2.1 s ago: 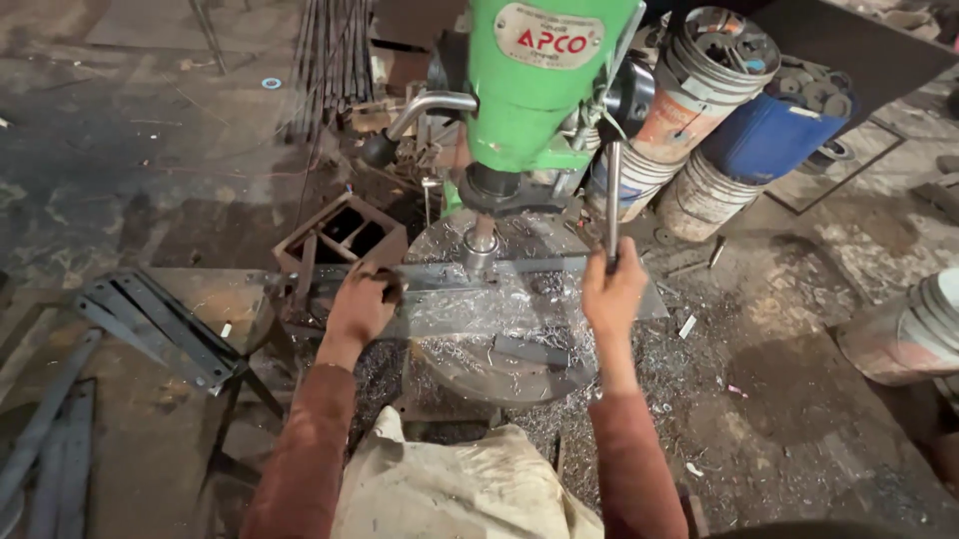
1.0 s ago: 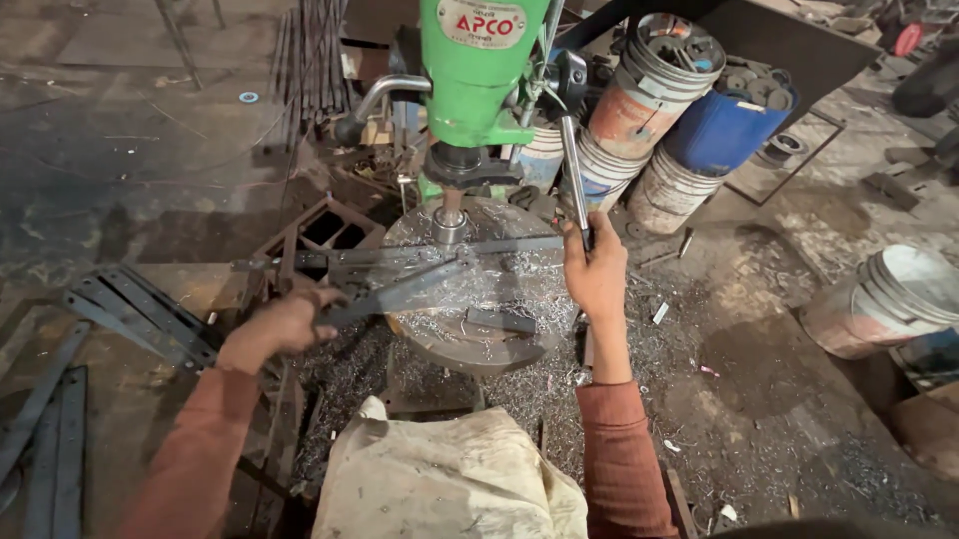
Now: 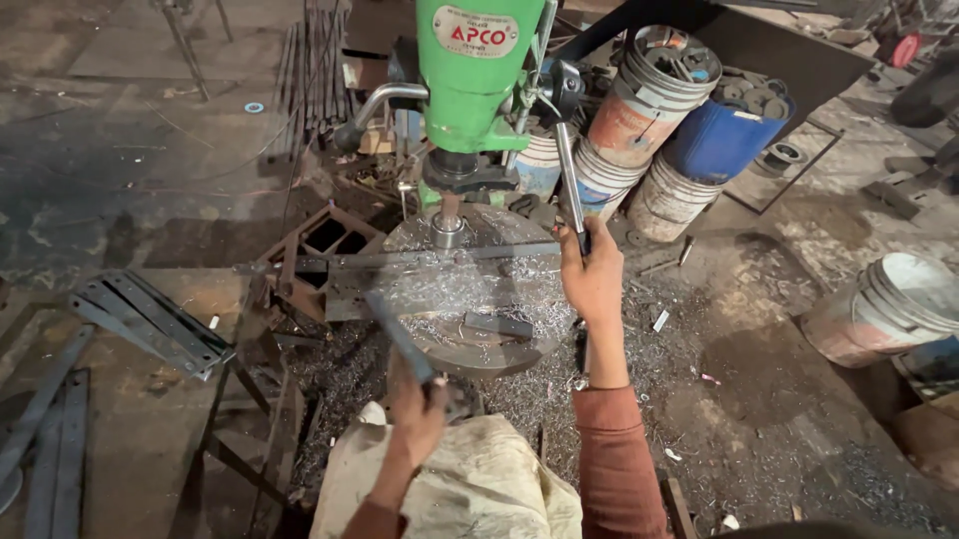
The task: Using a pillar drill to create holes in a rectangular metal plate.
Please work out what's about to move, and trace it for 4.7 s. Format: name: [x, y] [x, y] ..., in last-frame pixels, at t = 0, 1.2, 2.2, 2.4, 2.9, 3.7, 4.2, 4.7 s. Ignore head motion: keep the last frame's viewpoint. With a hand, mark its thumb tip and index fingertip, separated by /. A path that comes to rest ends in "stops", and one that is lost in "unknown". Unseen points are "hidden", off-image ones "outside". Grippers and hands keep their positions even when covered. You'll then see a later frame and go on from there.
flat dark steel strip: [402, 341] [505, 377] [411, 277] [419, 269] [416, 269] stops
left hand: [435, 376]/[397, 336] [498, 429]/[497, 375] [366, 289]/[361, 275] [368, 280]/[364, 268] [365, 279]/[364, 270] stops
right hand: [567, 229]/[573, 227] [566, 229]/[573, 230] [568, 229]/[575, 227] [565, 228]/[574, 228] [563, 229]/[564, 232] [551, 225]/[550, 225] stops

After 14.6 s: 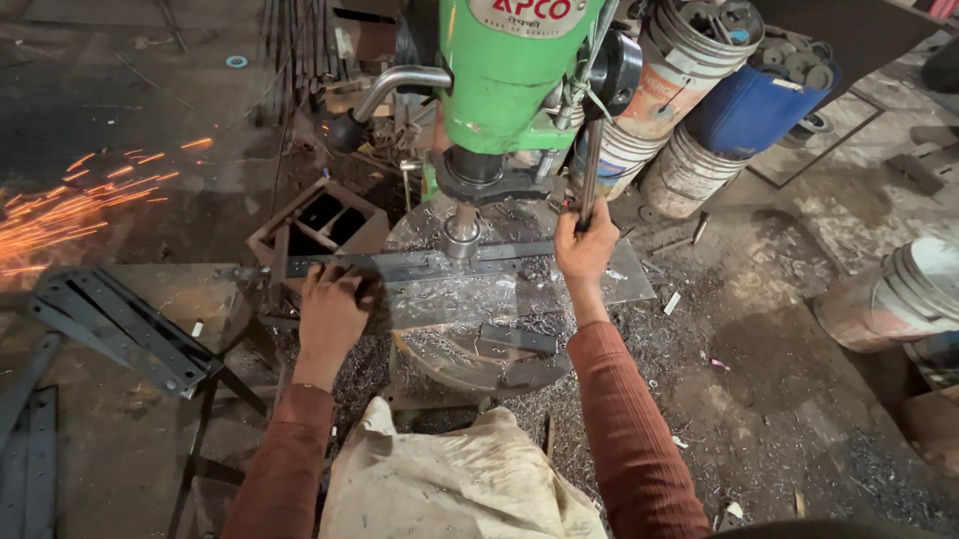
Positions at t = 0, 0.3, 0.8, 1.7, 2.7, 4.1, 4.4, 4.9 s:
chrome drill feed lever: [590, 175] [591, 175] [591, 174] [591, 171] [585, 166] [599, 160] [609, 160] [613, 162]
flat dark steel strip: [414, 271] [415, 272] [415, 270] [415, 271] [414, 274] [424, 309] [345, 434] [101, 369]
left hand: [369, 293]/[364, 278] [370, 288]/[361, 279] [373, 288]/[364, 278] [363, 279]/[361, 274] [368, 296]/[364, 282] [370, 360]/[374, 348] [360, 460]/[361, 435] [158, 405]/[151, 406]
right hand: [573, 208]/[576, 209] [573, 208]/[577, 210] [574, 205]/[577, 208] [575, 202]/[578, 207] [570, 185]/[571, 172] [598, 222]/[619, 204] [595, 215]/[612, 227] [608, 222]/[616, 227]

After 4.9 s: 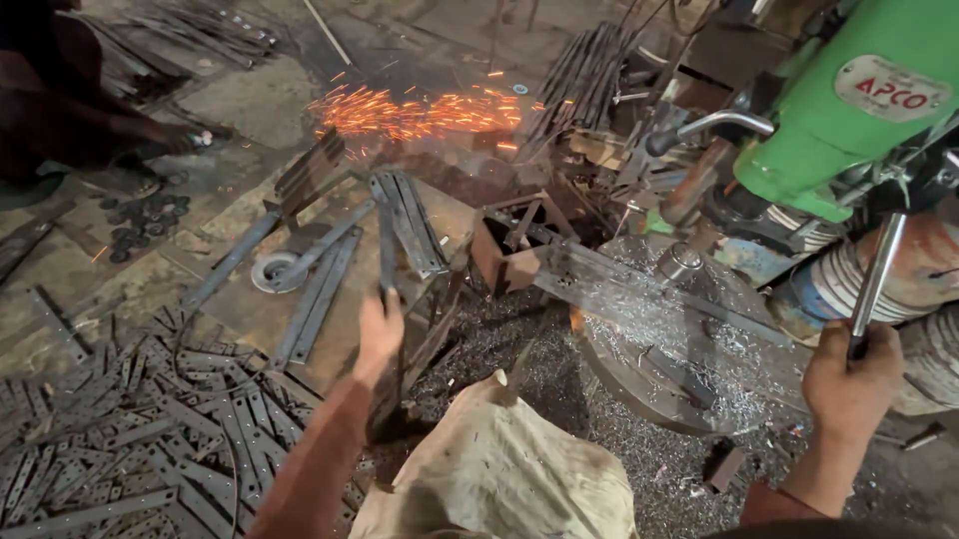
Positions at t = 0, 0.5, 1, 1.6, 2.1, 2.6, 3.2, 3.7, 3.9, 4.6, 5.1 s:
flat dark steel strip: [325, 296] [325, 296] [316, 299] [372, 313] [363, 302] [507, 300] [597, 292] [591, 284] [593, 286] [597, 276] [604, 276]
left hand: [393, 290]/[386, 289] [397, 273]/[383, 264] [338, 305]/[332, 296] [362, 313]/[368, 309] [363, 305]/[380, 301] [477, 319]/[486, 286] [574, 300]/[587, 292] [563, 282]/[570, 271] [574, 287]/[578, 273] [574, 273]/[572, 257] [591, 287]/[578, 273]

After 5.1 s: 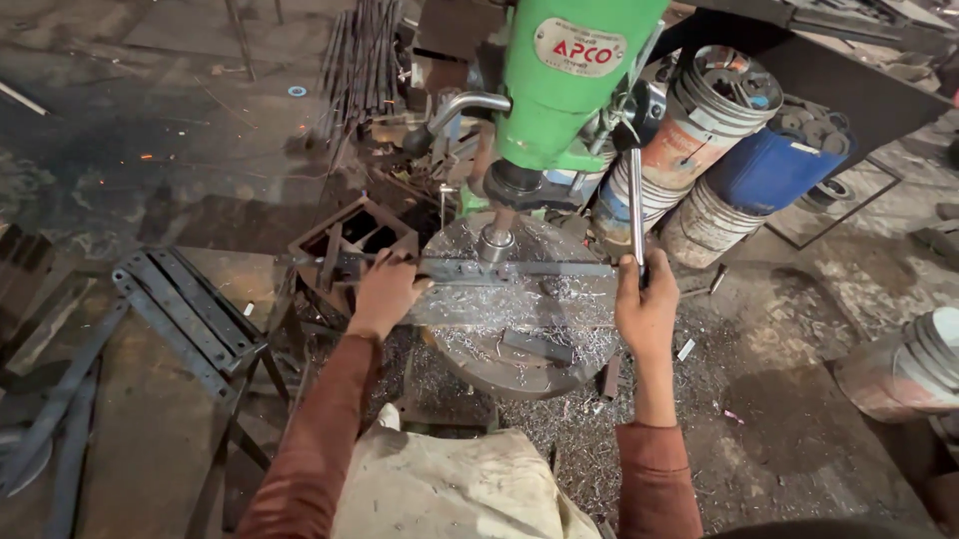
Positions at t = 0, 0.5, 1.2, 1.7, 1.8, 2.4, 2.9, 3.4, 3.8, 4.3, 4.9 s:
right hand: [628, 258]/[631, 261] [629, 265]/[621, 264] [620, 262]/[616, 266] [622, 267]/[618, 272] [622, 268]/[618, 272] [615, 263]/[614, 271] [621, 269]/[617, 273] [619, 269]/[616, 271] [615, 260]/[616, 263] [611, 256]/[616, 269] [609, 253]/[617, 267]

